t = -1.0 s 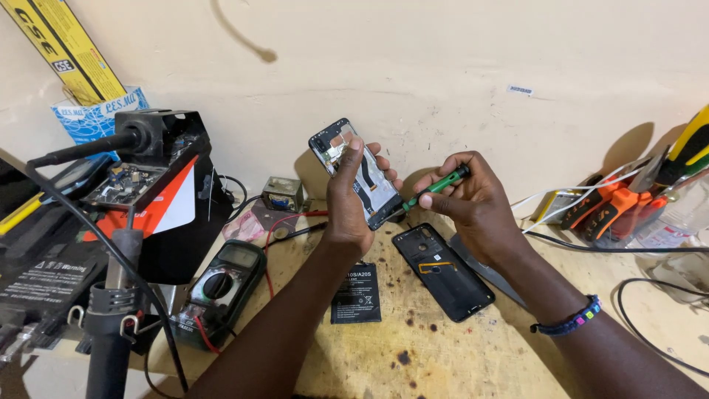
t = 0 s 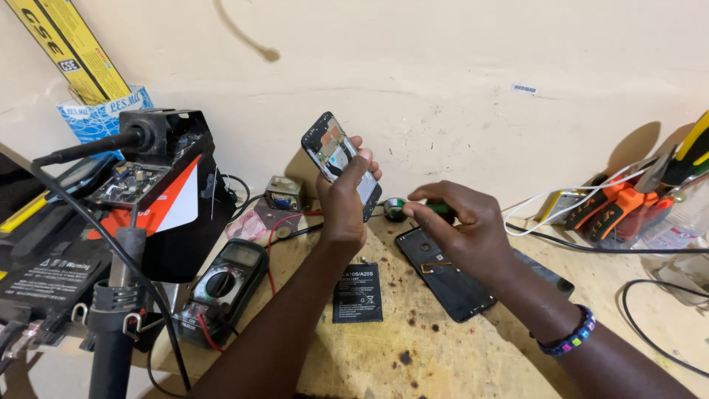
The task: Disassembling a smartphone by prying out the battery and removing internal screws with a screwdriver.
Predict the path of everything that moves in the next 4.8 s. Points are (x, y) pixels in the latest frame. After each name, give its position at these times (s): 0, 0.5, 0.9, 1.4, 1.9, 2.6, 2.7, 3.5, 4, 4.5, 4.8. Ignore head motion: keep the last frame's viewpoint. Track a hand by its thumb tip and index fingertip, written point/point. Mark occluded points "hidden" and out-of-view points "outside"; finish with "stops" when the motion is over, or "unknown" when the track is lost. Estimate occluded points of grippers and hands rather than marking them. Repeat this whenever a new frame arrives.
opened smartphone with exposed internals: (341, 166) (340, 166) (341, 166) (339, 169) (340, 169) (342, 166) (347, 166) (364, 171) stops
green precision screwdriver: (428, 207) (425, 201) (427, 200) (420, 200) (427, 198) (440, 193) (462, 198) (458, 212) (465, 178) stops
left hand: (364, 153)/(358, 142) (365, 155)/(358, 142) (367, 158)/(357, 143) (367, 160)/(357, 145) (367, 160)/(355, 144) (362, 152)/(363, 139) (364, 151)/(368, 139) (379, 154)/(393, 145) stops
right hand: (405, 210)/(407, 191) (414, 202)/(414, 186) (412, 208)/(415, 182) (409, 211)/(417, 184) (414, 201)/(421, 179) (439, 193)/(460, 156) (459, 201)/(464, 165) (454, 220)/(449, 189) (469, 172)/(485, 147) stops

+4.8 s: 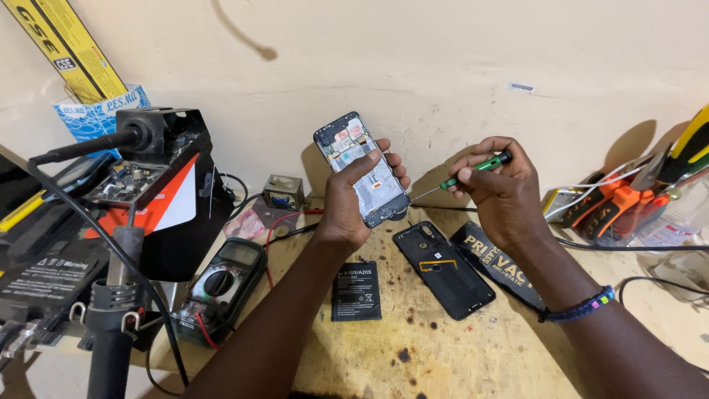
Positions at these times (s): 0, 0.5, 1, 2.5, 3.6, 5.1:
green precision screwdriver: (461, 177) (459, 178) (460, 177) (456, 177) (429, 192) (429, 186)
left hand: (378, 154)/(389, 144) (378, 154)/(389, 144) (378, 153)/(389, 143) (374, 152)/(382, 141) (372, 156)/(369, 143) (373, 159)/(369, 145)
right hand: (462, 171)/(480, 146) (461, 172)/(477, 149) (464, 171)/(480, 146) (459, 170)/(477, 149) (433, 185)/(431, 169) (431, 189)/(437, 156)

